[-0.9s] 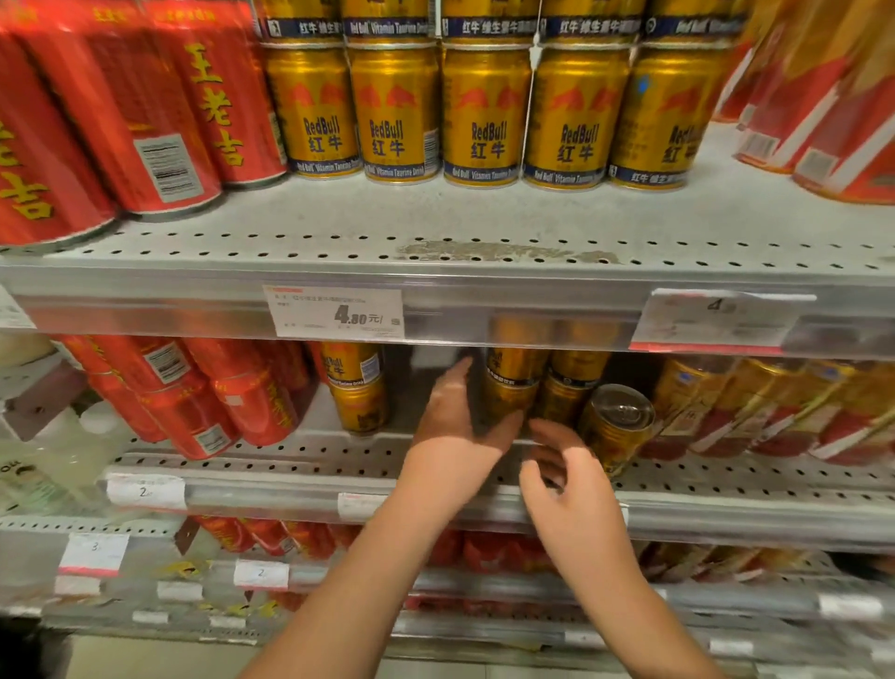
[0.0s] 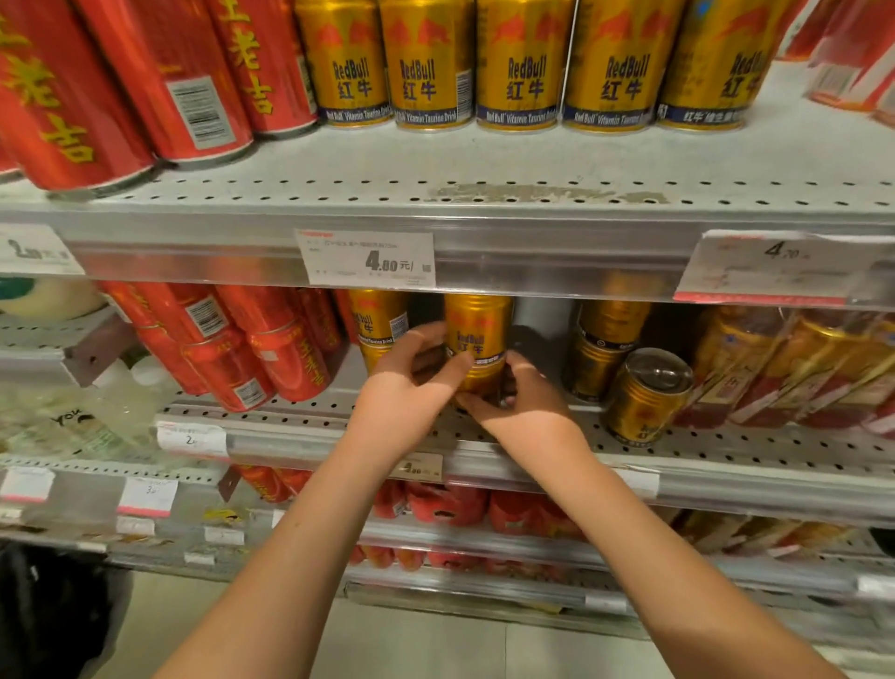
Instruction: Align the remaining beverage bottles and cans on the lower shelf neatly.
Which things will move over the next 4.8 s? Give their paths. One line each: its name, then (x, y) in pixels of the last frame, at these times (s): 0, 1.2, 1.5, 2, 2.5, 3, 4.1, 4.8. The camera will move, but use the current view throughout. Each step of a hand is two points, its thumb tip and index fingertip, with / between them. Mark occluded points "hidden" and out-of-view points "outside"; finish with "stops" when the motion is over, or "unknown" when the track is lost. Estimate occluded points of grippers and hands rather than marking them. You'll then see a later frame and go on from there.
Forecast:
stack of two gold Red Bull cans: (477, 353) (442, 347) stops
stack of two gold Red Bull cans: (604, 346) (604, 346) (604, 346) (604, 346) (608, 329) (559, 347) (524, 358) (504, 353)
left hand: (468, 359)/(453, 331) (380, 368)/(383, 368) (396, 394)/(395, 394) (536, 394)/(542, 366) (642, 337)/(604, 308) (585, 345)/(545, 315) (432, 406)/(441, 413) (420, 399)/(426, 394)
right hand: (453, 393)/(480, 359) (427, 390)/(471, 363) (449, 397)/(492, 356) (640, 426)/(656, 408) (627, 428)/(679, 445) (656, 423)/(693, 436) (497, 389)/(549, 364) (511, 398)/(546, 360)

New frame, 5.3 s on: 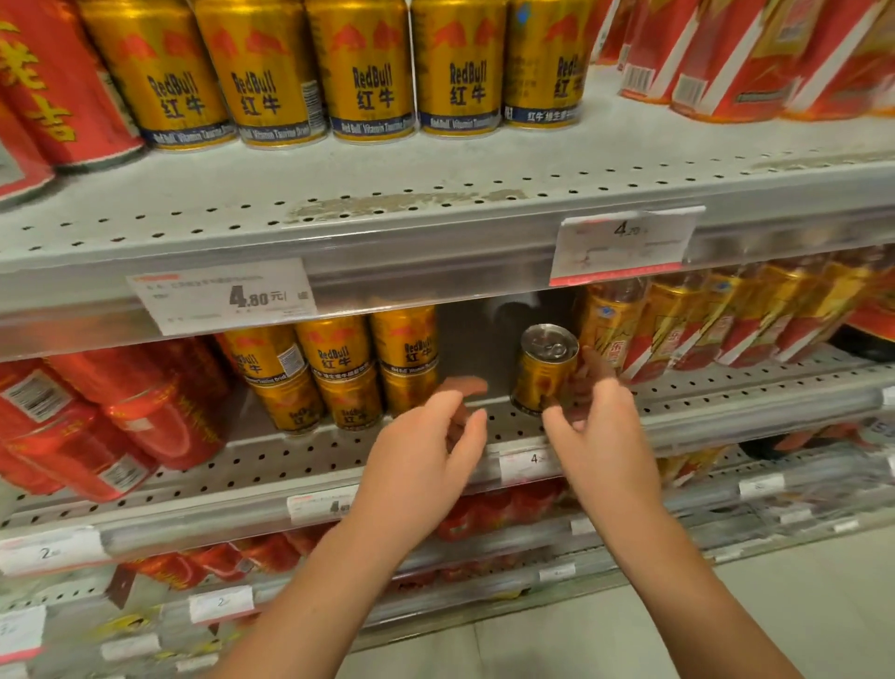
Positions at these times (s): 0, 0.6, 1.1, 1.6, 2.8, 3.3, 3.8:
single gold Red Bull can: (544, 368) (496, 374) (474, 372) stops
left hand: (484, 409)/(481, 404) (492, 396)/(479, 341) (453, 400)/(451, 347) (392, 435)/(394, 416) (317, 434)/(281, 429) (488, 443)/(472, 437) (487, 465)/(476, 453)
right hand: (551, 401)/(573, 376) (522, 411)/(526, 351) (476, 396)/(500, 350) (478, 400)/(501, 347) (582, 404)/(587, 422) (585, 404)/(596, 412) (590, 404)/(598, 422)

